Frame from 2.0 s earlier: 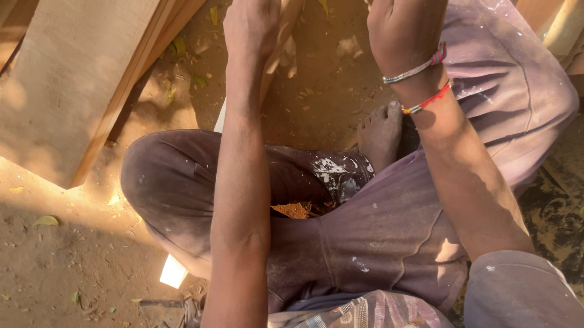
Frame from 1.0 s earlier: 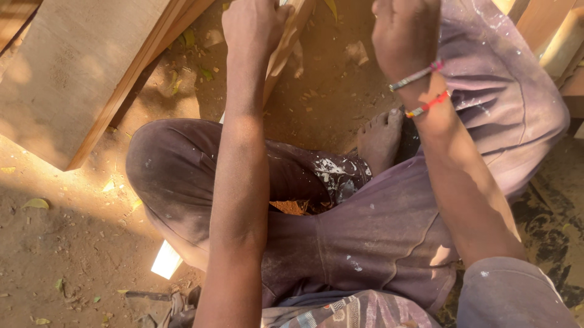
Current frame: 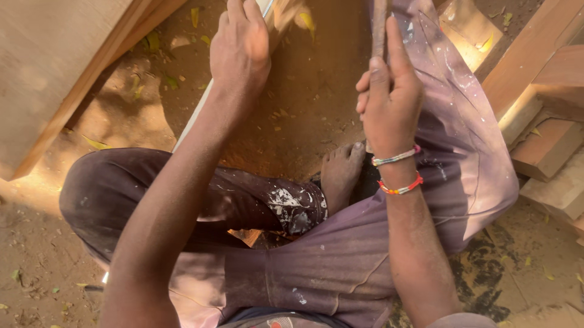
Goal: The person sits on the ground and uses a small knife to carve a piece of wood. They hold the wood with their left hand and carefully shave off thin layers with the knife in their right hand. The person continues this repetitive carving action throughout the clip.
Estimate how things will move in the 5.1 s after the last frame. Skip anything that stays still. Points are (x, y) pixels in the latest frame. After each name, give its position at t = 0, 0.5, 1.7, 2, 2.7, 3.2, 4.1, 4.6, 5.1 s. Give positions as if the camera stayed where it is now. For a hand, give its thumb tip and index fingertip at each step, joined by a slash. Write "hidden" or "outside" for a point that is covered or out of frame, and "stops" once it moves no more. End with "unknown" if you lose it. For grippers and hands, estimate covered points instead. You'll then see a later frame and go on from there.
long pale wooden strip: (197, 114) (206, 121) (208, 121) (207, 119) (208, 121) (208, 120) (203, 123) stops
hand tool with slim brown handle: (379, 32) (372, 16) (363, 28) (346, 30) hidden hidden hidden hidden hidden
left hand: (249, 39)/(248, 19) (259, 44)/(259, 27) (261, 36)/(263, 32) (262, 32)/(266, 26) (266, 33)/(267, 30) (267, 30)/(265, 33) (260, 37)/(262, 34) (269, 28)/(268, 40) (266, 31)/(266, 39)
right hand: (374, 62)/(391, 19) (372, 33)/outside (365, 38)/(373, 2) (352, 48)/outside (355, 47)/(358, 9) (374, 42)/(372, 10) (370, 38)/(365, 39) (353, 39)/(366, 10) (342, 33)/(336, 35)

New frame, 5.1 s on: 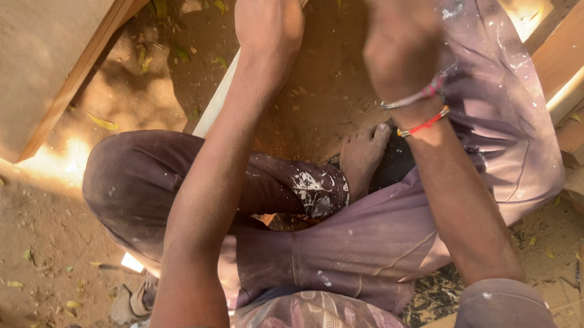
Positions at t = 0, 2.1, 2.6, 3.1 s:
left hand: outside/(285, 3) (290, 2)/(289, 13) (290, 5)/(289, 17) unknown
right hand: (385, 0)/(377, 2) (434, 4)/(428, 19) (493, 30)/(467, 41) (417, 11)/(406, 26)

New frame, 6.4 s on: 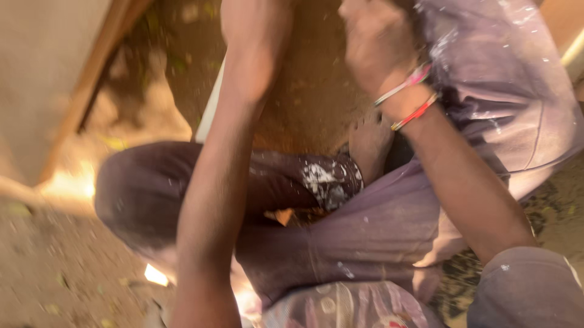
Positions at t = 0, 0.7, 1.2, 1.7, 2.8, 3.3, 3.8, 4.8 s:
right hand: (355, 10)/outside outside/(412, 11) (365, 13)/(354, 14) outside/(397, 16) unknown

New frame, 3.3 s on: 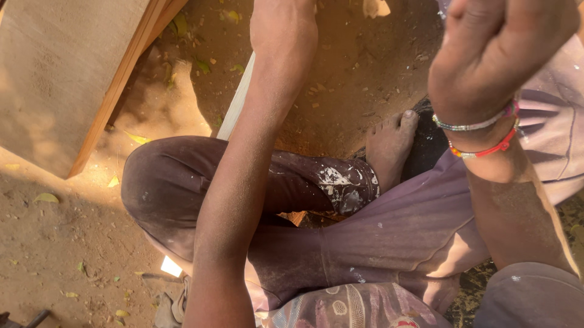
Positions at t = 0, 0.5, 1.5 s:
left hand: (294, 3)/(298, 6) (301, 8)/(301, 17) (299, 8)/(304, 8)
right hand: outside/(448, 2) (467, 3)/(461, 9) (409, 6)/(397, 17)

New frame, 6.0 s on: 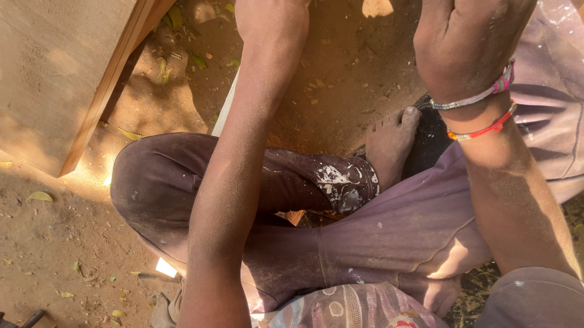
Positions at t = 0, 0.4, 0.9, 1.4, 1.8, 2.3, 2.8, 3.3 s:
long pale wooden strip: (225, 106) (225, 107) (222, 113) (233, 99) (230, 102) (225, 110) (220, 117) (222, 115)
left hand: outside/(290, 4) outside/(289, 0) outside/(285, 7) (296, 3)/(299, 7) (294, 10)/(297, 11) (293, 13)/(296, 10) (287, 8)/(294, 8) (284, 13)/(290, 7)
right hand: outside/(451, 3) outside/(445, 3) (375, 6)/(378, 7) outside/(452, 9) outside/(445, 28) (421, 23)/(410, 34) (432, 5)/(421, 37) (460, 13)/outside

